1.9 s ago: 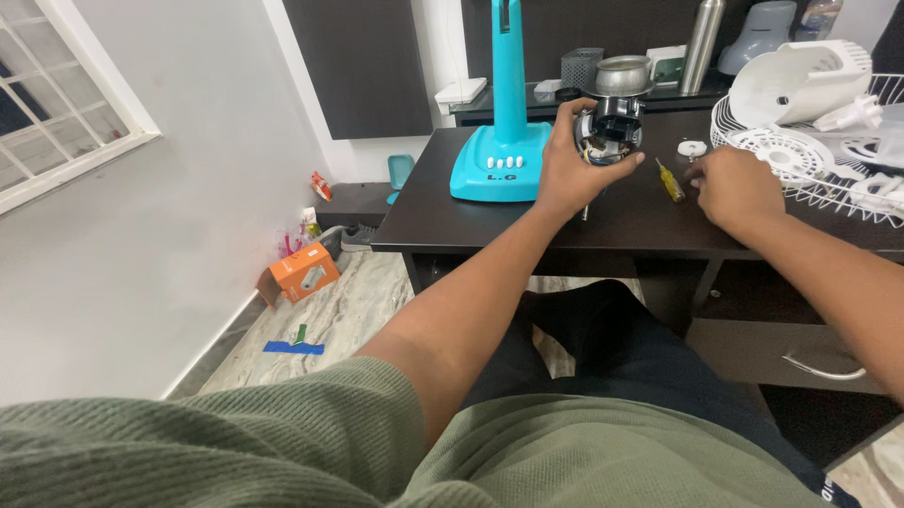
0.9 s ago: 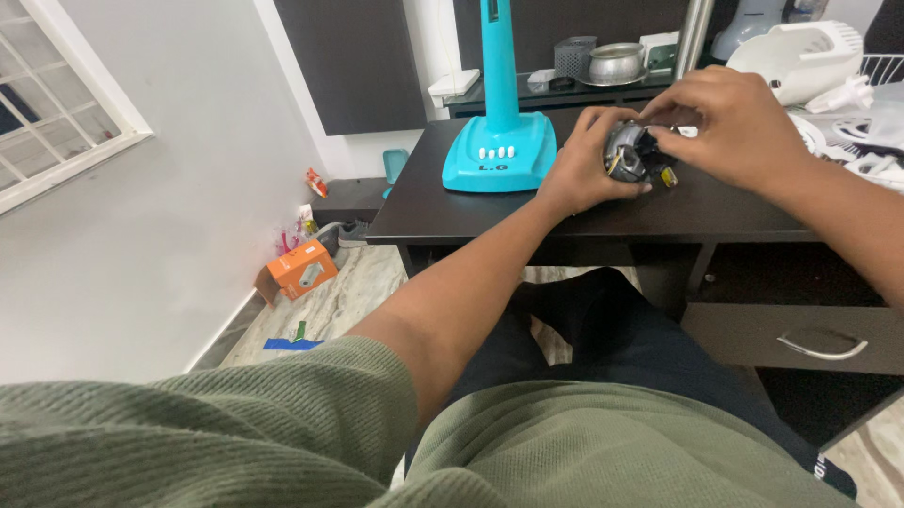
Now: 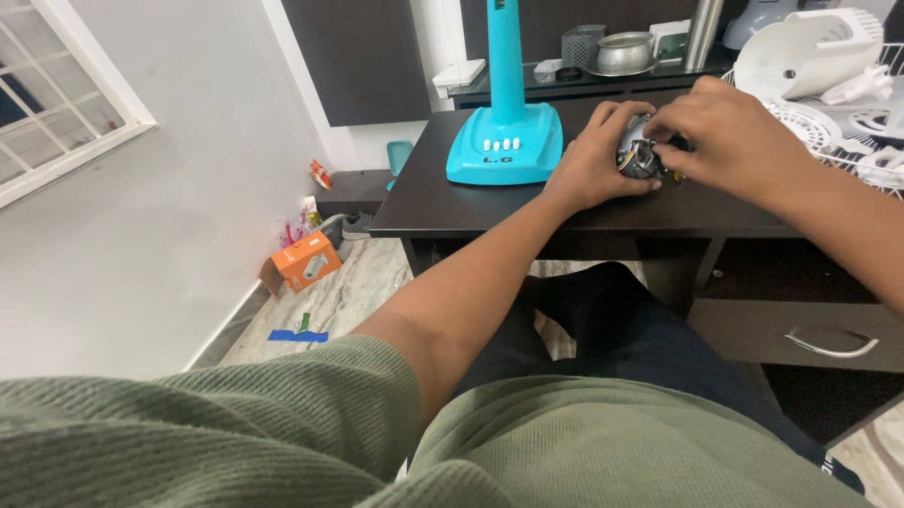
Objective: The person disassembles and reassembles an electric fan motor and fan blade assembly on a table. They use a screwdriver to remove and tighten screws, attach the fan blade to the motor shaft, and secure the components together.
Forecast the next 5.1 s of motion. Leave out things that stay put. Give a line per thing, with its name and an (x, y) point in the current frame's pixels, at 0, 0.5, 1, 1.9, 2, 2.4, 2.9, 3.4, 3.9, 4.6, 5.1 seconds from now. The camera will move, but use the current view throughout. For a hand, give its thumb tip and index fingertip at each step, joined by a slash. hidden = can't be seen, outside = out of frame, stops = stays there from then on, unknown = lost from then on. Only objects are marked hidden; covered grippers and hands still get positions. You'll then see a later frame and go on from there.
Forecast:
metal fan motor with black gearbox: (640, 148) (640, 145) (645, 135) (651, 116) (652, 118) (672, 127) (676, 115) (651, 102) (627, 96) (620, 100) (630, 102)
small metal screw: hidden hidden hidden hidden hidden hidden (720, 72) (687, 67) (653, 97) (636, 94) (650, 96)
left hand: (654, 190)/(650, 110) (657, 186)/(652, 107) (667, 174)/(646, 100) (689, 152)/(647, 81) (691, 151)/(649, 80) (698, 172)/(667, 89) (708, 155)/(656, 87) (695, 130)/(620, 78) (667, 113)/(596, 80) (662, 131)/(594, 68) (651, 147)/(610, 71)
right hand: (660, 157)/(652, 135) (664, 143)/(652, 119) (679, 122)/(684, 103) (668, 131)/(668, 114) (671, 126)/(680, 113) (701, 112)/(707, 104) (727, 66)/(740, 43) (694, 72)/(697, 55) (660, 98)/(657, 78) (646, 96)/(642, 80) (658, 96)/(657, 82)

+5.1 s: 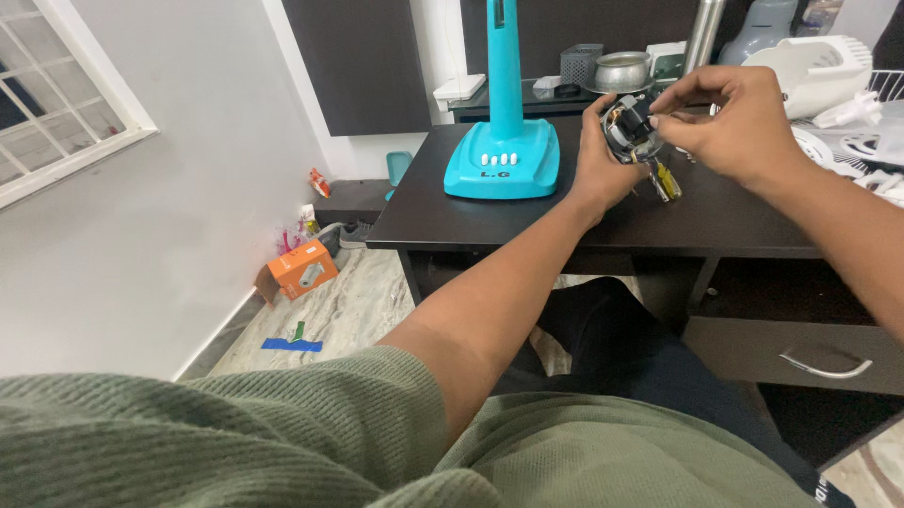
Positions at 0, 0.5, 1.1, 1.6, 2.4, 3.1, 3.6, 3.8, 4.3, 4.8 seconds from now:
yellow-handled screwdriver: (667, 179) (667, 179) (667, 179) (667, 179) (667, 179) (667, 179) (667, 179) (667, 179) (692, 174) (716, 110)
left hand: (651, 170)/(613, 96) (661, 168)/(633, 109) (666, 166)/(633, 111) (664, 169)/(631, 112) (664, 165)/(631, 110) (660, 164)/(627, 111) (656, 156)/(611, 110) (652, 154)/(605, 109) (647, 144)/(590, 109) (646, 146)/(588, 110)
right hand: (659, 122)/(659, 109) (671, 129)/(676, 125) (674, 145)/(681, 139) (672, 147)/(670, 138) (682, 134)/(685, 134) (675, 147)/(675, 136) (686, 152)/(671, 146) (729, 136)/(709, 131) (691, 187)/(694, 163) (736, 124)/(715, 105)

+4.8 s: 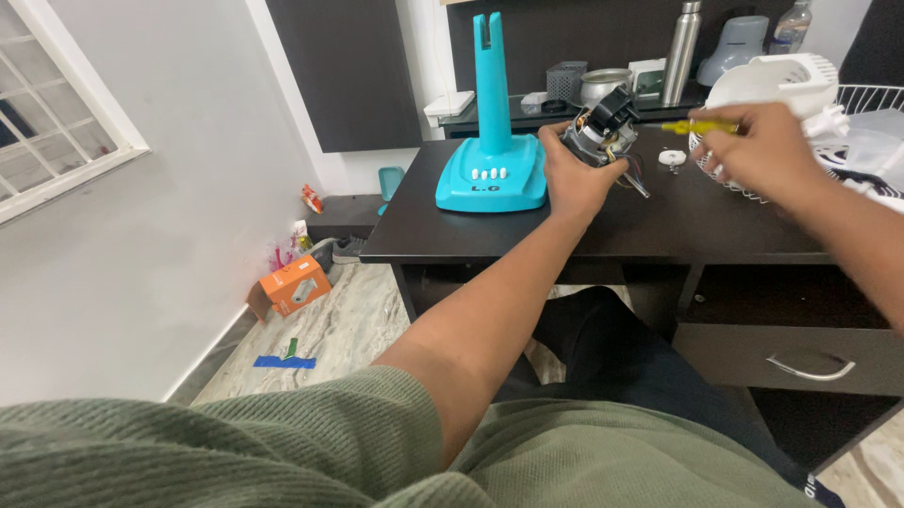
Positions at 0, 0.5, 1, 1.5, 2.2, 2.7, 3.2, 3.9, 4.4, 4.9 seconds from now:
yellow-handled screwdriver: (688, 127) (684, 94) (663, 102) (663, 104) (667, 110) (667, 118) (667, 117) (674, 114) (664, 119) (662, 118)
right hand: (712, 139)/(691, 121) (690, 105)/(697, 89) (680, 108)/(667, 94) (681, 102)/(667, 92) (679, 122)/(684, 90) (679, 131)/(691, 103) (679, 128)/(692, 99) (665, 128)/(691, 105) (677, 135)/(686, 92) (678, 129)/(682, 101)

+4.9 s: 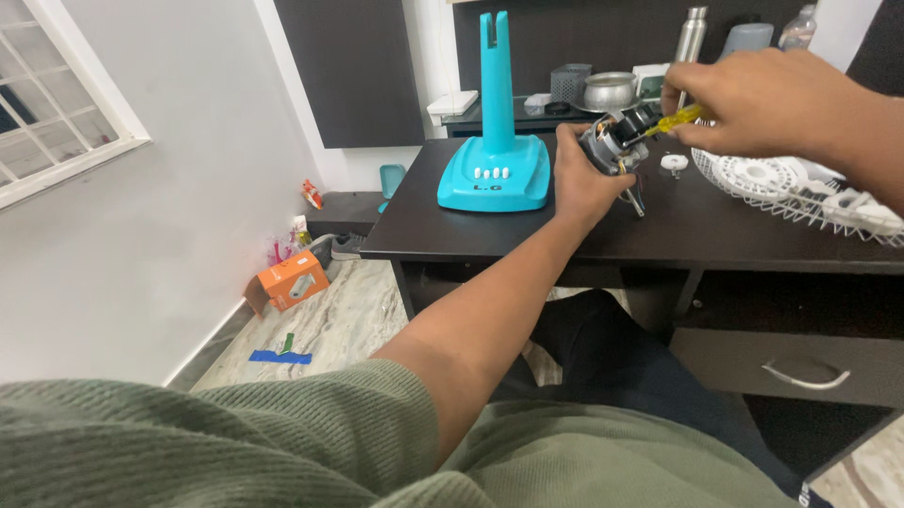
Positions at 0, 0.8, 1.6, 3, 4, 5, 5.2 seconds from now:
left hand: (634, 175)/(588, 132) (633, 176)/(587, 131) (632, 176)/(587, 133) (630, 180)/(601, 118) stops
right hand: (686, 133)/(691, 105) (673, 144)/(684, 100) (670, 128)/(693, 107) (662, 141)/(671, 110) (651, 145)/(675, 137) (661, 152)/(668, 115) (665, 145)/(656, 114)

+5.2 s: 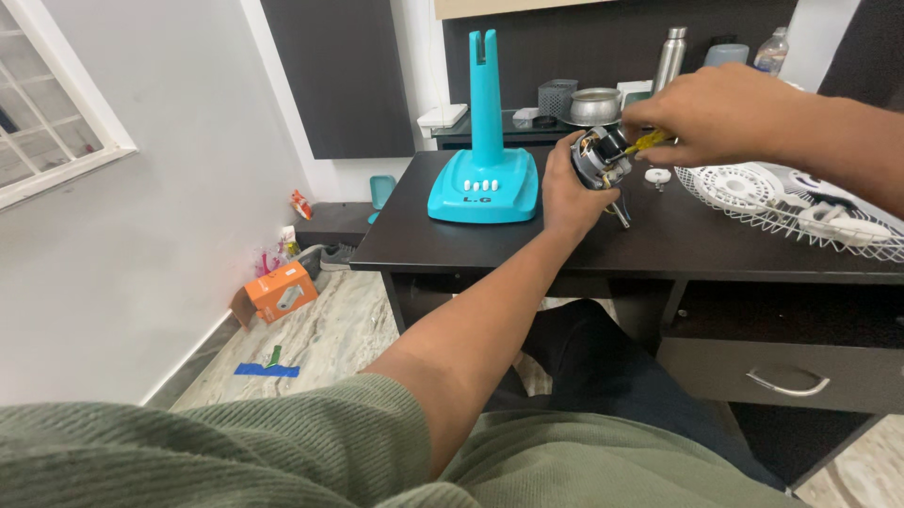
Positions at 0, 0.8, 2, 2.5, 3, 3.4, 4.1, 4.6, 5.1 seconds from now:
yellow-handled screwdriver: (646, 143) (643, 141) (637, 151) (635, 154) (629, 158) (625, 161) (642, 160) (652, 172) (662, 184)
right hand: (650, 162)/(641, 132) (648, 160)/(635, 135) (637, 170)/(628, 146) (626, 172)/(626, 152) (617, 167)/(636, 157) (629, 176)/(628, 144) (627, 173)/(642, 162) (619, 165)/(641, 161) (619, 164)/(641, 168)

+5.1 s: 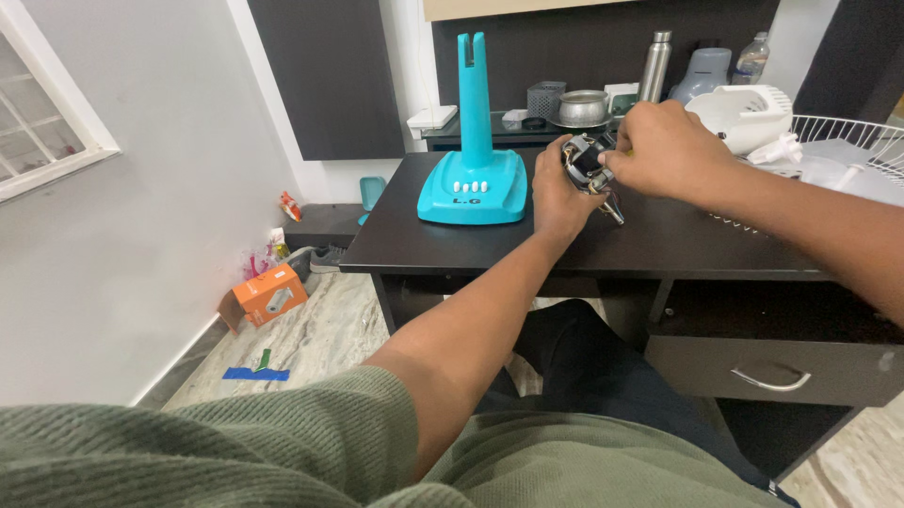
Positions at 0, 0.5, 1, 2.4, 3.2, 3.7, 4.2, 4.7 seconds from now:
metal fan motor with black gearbox: (589, 162) (591, 159) (593, 161) (585, 180) (587, 193) (586, 196) stops
yellow-handled screwdriver: (650, 183) (661, 195) (653, 216) stops
left hand: (609, 192)/(571, 137) (612, 190)/(574, 137) (614, 194)/(572, 134) (609, 205)/(566, 162) (607, 229)/(562, 162) (601, 209)/(571, 142) (524, 191)/(508, 169) (527, 210)/(519, 184)
right hand: (607, 163)/(629, 167) (650, 189)/(658, 184) (643, 229)/(653, 213) (648, 230)/(649, 216) (655, 231)/(649, 214) (652, 229)/(657, 197) (673, 179)/(674, 156) (629, 170)/(635, 156)

